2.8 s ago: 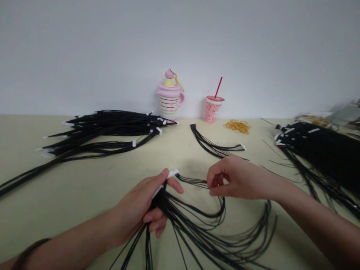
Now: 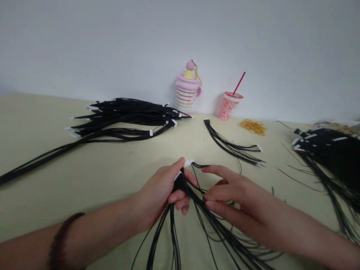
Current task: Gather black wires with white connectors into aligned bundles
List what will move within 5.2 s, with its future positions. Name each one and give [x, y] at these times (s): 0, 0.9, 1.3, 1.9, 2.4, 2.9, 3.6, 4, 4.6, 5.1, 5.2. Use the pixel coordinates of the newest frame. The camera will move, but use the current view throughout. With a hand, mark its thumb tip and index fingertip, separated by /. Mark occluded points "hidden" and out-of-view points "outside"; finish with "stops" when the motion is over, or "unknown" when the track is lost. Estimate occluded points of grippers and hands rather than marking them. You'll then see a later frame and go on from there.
black wire harness with white connectors: [193, 197] [197, 193] [197, 195] [196, 196] [192, 189] [201, 210] [198, 216] stops
left hand: [186, 159]/[196, 182] [184, 156]/[196, 178] [186, 157]/[199, 180] [185, 157]/[196, 179] [185, 160]/[196, 182] [191, 167]/[200, 196] [188, 169]/[196, 195] [189, 169]/[198, 197] [190, 170]/[198, 199] stops
right hand: [212, 207]/[206, 214] [235, 157]/[238, 169] [238, 155]/[243, 157] [217, 193]/[226, 202] [203, 202]/[198, 205] [215, 215]/[213, 206] [251, 164]/[246, 166] [205, 199]/[206, 212] [204, 194]/[206, 210] [202, 199]/[201, 210] [201, 198]/[200, 206]

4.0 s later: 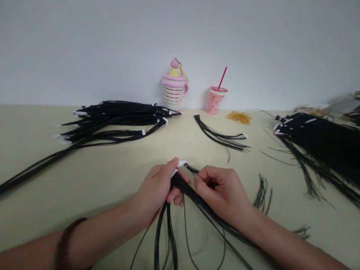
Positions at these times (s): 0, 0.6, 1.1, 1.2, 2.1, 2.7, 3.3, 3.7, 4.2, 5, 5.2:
black wire harness with white connectors: [190, 194] [190, 194] [190, 194] [190, 195] [193, 202] [189, 194] [193, 195] [189, 203] [187, 208] [191, 191] [191, 193]
left hand: [181, 159]/[190, 181] [181, 159]/[190, 182] [182, 159]/[191, 182] [182, 160]/[191, 184] [188, 163]/[190, 192] [181, 156]/[191, 174] [183, 158]/[193, 185] [185, 156]/[192, 190] [185, 162]/[192, 198] [184, 162]/[196, 187] [184, 162]/[196, 189]
right hand: [196, 182]/[198, 192] [195, 178]/[198, 191] [194, 183]/[194, 191] [193, 181]/[193, 189] [193, 179]/[199, 191] [216, 160]/[221, 170] [213, 186]/[216, 186] [213, 171]/[218, 163] [207, 163]/[210, 170] [204, 187]/[202, 203] [200, 189]/[198, 205]

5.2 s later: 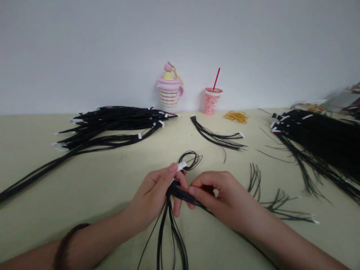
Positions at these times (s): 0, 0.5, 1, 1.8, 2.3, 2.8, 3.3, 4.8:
black wire harness with white connectors: [184, 196] [184, 197] [182, 195] [180, 197] [180, 195] [180, 194] [180, 195] [187, 210]
left hand: [177, 165]/[190, 191] [177, 168]/[186, 192] [172, 161]/[182, 184] [172, 164]/[181, 190] [170, 163]/[179, 188] [170, 163]/[180, 187] [170, 163]/[179, 186] [181, 169]/[189, 201]
right hand: [194, 191]/[192, 207] [192, 193]/[188, 203] [257, 147]/[248, 160] [195, 193]/[199, 201] [198, 197]/[200, 207] [198, 197]/[200, 207] [198, 197]/[200, 207] [201, 168]/[202, 178]

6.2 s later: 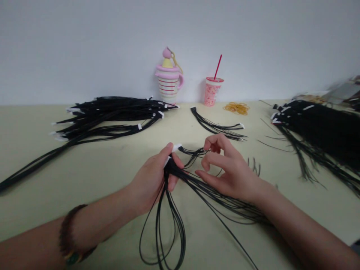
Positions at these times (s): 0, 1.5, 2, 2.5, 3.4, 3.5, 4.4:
black wire harness with white connectors: [182, 176] [191, 179] [190, 178] [188, 178] [185, 178] stops
left hand: [172, 145]/[183, 165] [182, 153]/[196, 166] [182, 155]/[196, 163] [183, 157]/[191, 166] [181, 150]/[189, 170] stops
right hand: [203, 172]/[207, 171] [213, 163]/[209, 165] [199, 176]/[195, 183] [268, 139]/[257, 141] [206, 173]/[213, 184] [202, 175]/[210, 186] [199, 175]/[204, 187]

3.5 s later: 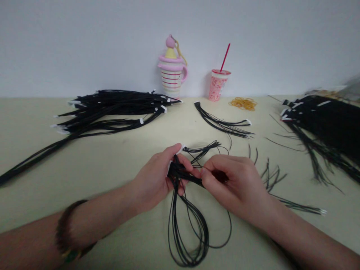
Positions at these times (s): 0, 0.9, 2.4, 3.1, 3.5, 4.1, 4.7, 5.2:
left hand: [182, 146]/[192, 167] [182, 146]/[191, 167] [187, 147]/[202, 167] [184, 146]/[200, 159] [185, 148]/[202, 162] [178, 144]/[184, 158] [181, 147]/[190, 163] [182, 148]/[190, 167]
right hand: [205, 174]/[214, 186] [202, 173]/[207, 185] [236, 127]/[235, 138] [199, 171]/[198, 183] [190, 174]/[184, 183] [236, 142]/[228, 141] [196, 165]/[196, 176] [199, 168]/[197, 177]

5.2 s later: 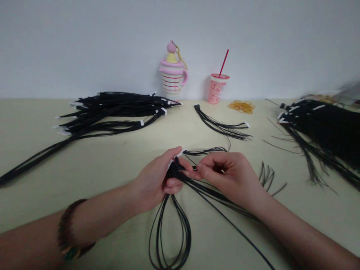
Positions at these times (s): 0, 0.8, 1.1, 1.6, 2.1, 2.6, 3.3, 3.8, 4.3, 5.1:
black wire harness with white connectors: [183, 178] [184, 179] [185, 182] [185, 175] [186, 176] [185, 171] [187, 171] [187, 173] [187, 172] [184, 178]
left hand: [182, 149]/[189, 168] [184, 150]/[191, 171] [186, 152]/[193, 177] [183, 148]/[193, 164] [184, 149]/[195, 165] [182, 147]/[198, 159] [182, 147]/[195, 160] [183, 148]/[195, 162] [182, 147]/[192, 161] [185, 151]/[191, 170]
right hand: [199, 169]/[197, 178] [201, 165]/[202, 178] [201, 169]/[203, 183] [227, 158]/[211, 152] [223, 140]/[227, 145] [198, 175]/[190, 177] [208, 172]/[190, 164] [196, 173]/[196, 175] [205, 178]/[191, 168] [194, 164]/[193, 172]

